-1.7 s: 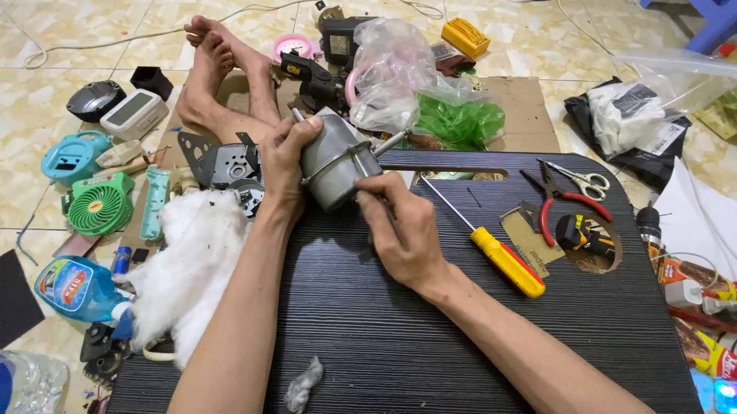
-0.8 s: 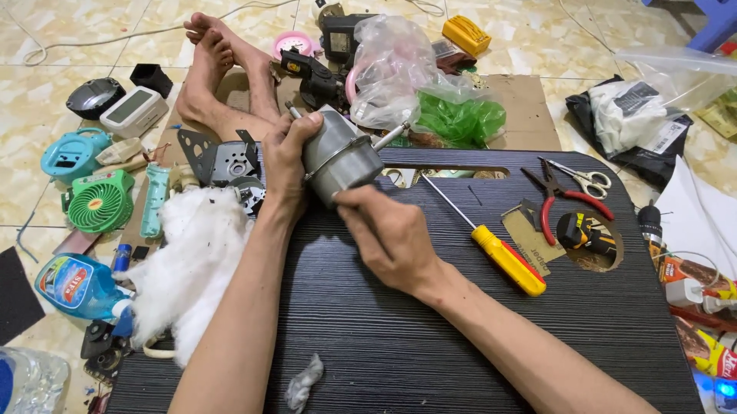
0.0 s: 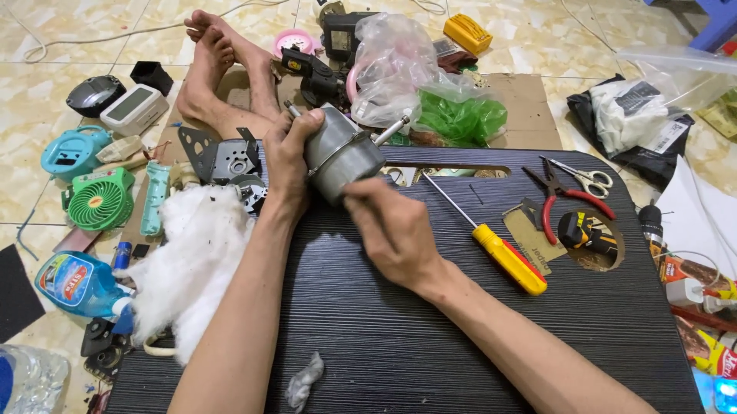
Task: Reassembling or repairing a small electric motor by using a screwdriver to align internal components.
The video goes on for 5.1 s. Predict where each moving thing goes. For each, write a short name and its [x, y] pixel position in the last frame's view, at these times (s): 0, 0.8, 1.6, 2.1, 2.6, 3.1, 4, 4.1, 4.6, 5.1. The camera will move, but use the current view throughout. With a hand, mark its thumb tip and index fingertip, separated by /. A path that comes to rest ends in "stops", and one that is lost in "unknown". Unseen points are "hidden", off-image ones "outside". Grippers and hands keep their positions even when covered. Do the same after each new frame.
thin metal scraping tool: [379, 222] [399, 200] [382, 208] [377, 206] [376, 206] [375, 207] [374, 208] [386, 201] [382, 215] [373, 216]
right hand: [352, 200]/[341, 192] [377, 185]/[364, 178] [365, 202]/[352, 195] [362, 205]/[348, 196] [362, 205]/[351, 196] [358, 207]/[345, 198] [358, 206]/[345, 199] [367, 194]/[354, 187] [356, 202]/[345, 195] [352, 207]/[342, 200]

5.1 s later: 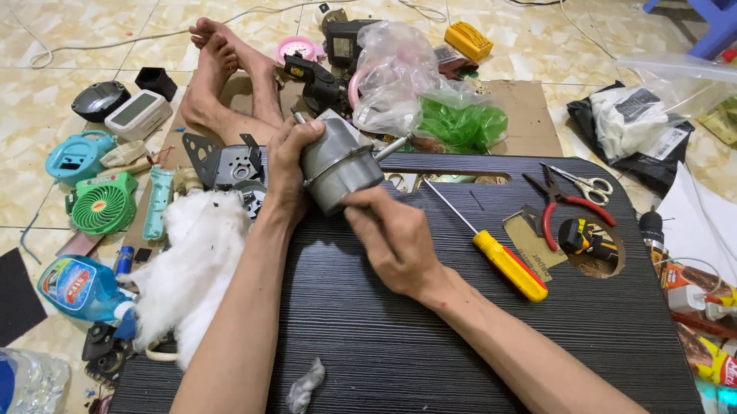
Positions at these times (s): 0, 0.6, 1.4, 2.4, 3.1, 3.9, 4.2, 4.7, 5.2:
thin metal scraping tool: [373, 220] [394, 206] [404, 197] [393, 207] [387, 203] [382, 208] [382, 207] [394, 201] [396, 198]
left hand: [318, 123]/[316, 127] [320, 124]/[318, 130] [322, 122]/[320, 129] [319, 122]/[317, 131] [320, 122]/[316, 125] [319, 121]/[315, 128] [318, 118]/[317, 129] [321, 118]/[322, 128] [337, 122]/[331, 116]
right hand: [352, 211]/[342, 204] [372, 191]/[359, 184] [388, 182]/[368, 170] [370, 197]/[377, 185] [363, 193]/[367, 186] [361, 197]/[367, 193] [363, 196]/[365, 193] [373, 189]/[378, 187] [375, 182]/[380, 181]

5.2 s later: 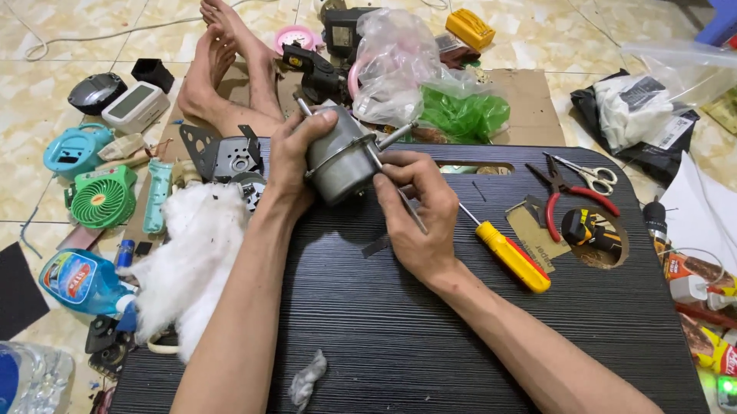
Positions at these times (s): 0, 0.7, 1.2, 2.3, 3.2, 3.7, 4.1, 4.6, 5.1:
thin metal scraping tool: [397, 191] [382, 202] [388, 201] [390, 200] [394, 196] [390, 200] [389, 197] [385, 199] [382, 205]
left hand: [337, 114]/[331, 108] [328, 119]/[325, 108] [313, 125]/[317, 108] [316, 131]/[321, 111] [323, 114]/[325, 103] [325, 112]/[331, 100] [327, 116]/[330, 101] [326, 116]/[326, 101] [316, 112]/[324, 103]
right hand: [376, 175]/[380, 173] [361, 191]/[364, 192] [367, 188]/[371, 191] [371, 187]/[374, 187] [373, 184]/[380, 178] [369, 188]/[378, 173] [365, 188]/[375, 177] [365, 188]/[370, 188] [362, 195]/[367, 196]

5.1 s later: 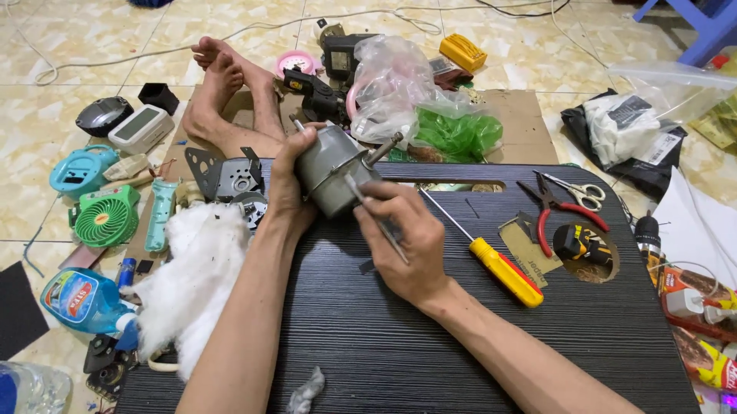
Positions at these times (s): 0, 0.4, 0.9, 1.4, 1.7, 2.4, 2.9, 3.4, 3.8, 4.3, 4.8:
left hand: [312, 128]/[321, 119] [312, 127]/[321, 130] stops
right hand: [357, 209]/[362, 209] [361, 202]/[364, 201] [362, 201]/[365, 201] [355, 208]/[357, 206] [348, 213]/[350, 211] [354, 207]/[354, 206] [370, 195]/[373, 195] [362, 202]/[363, 201] [355, 208]/[358, 209] [349, 211]/[350, 213] [355, 211]/[357, 214]

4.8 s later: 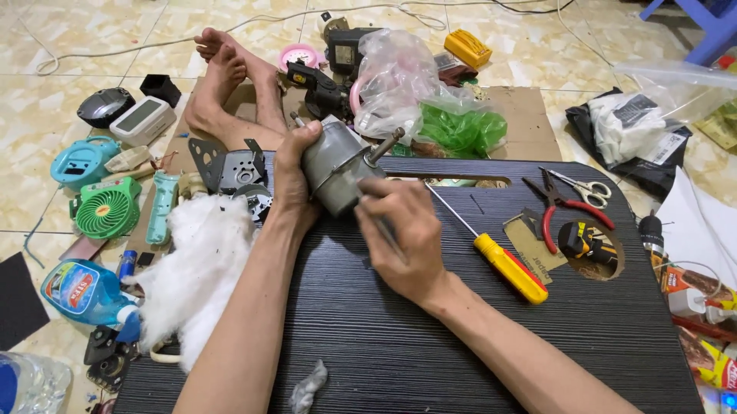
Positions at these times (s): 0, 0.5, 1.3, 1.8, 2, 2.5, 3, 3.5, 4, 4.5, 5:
thin metal scraping tool: [379, 219] [386, 207] [375, 215] [376, 216] [363, 224] [370, 223] [368, 224] [364, 224] [359, 229] [355, 230] [346, 222]
right hand: [359, 206]/[360, 209] [368, 191]/[368, 194] [355, 203]/[357, 207] [355, 203]/[357, 207] [347, 215]/[346, 217] [350, 212]/[351, 214] [349, 212]/[348, 215] [345, 212]/[346, 214] [342, 216]/[341, 220] [341, 216]/[338, 221] [338, 219]/[335, 224]

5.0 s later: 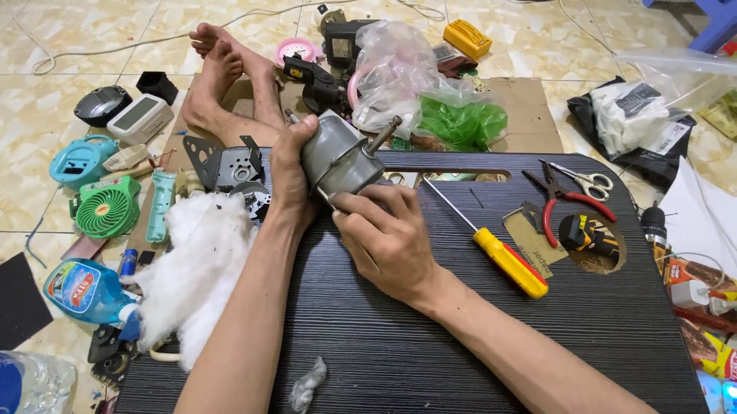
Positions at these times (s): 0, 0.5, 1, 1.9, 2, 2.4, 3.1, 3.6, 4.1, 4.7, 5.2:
thin metal scraping tool: [344, 219] [366, 226] [369, 219] [373, 218] [373, 210] [369, 215] [383, 204] [391, 200] [400, 198] [398, 202] [394, 205]
left hand: [307, 124]/[309, 130] [307, 124]/[308, 129] [311, 121]/[313, 126] [309, 117]/[311, 122] [309, 117]/[311, 123] [309, 119]/[310, 125] [310, 118]/[311, 123] [309, 121]/[310, 120] [311, 120]/[311, 122] [314, 121]/[313, 123] [334, 127]/[332, 115]
right hand: [336, 215]/[333, 220] [344, 210]/[341, 213] [352, 204]/[349, 209] [350, 203]/[350, 207] [356, 197]/[356, 200] [350, 205]/[349, 208] [367, 190]/[367, 194] [375, 187]/[374, 192] [380, 184]/[383, 185] [379, 188]/[382, 191] [375, 192]/[378, 194]

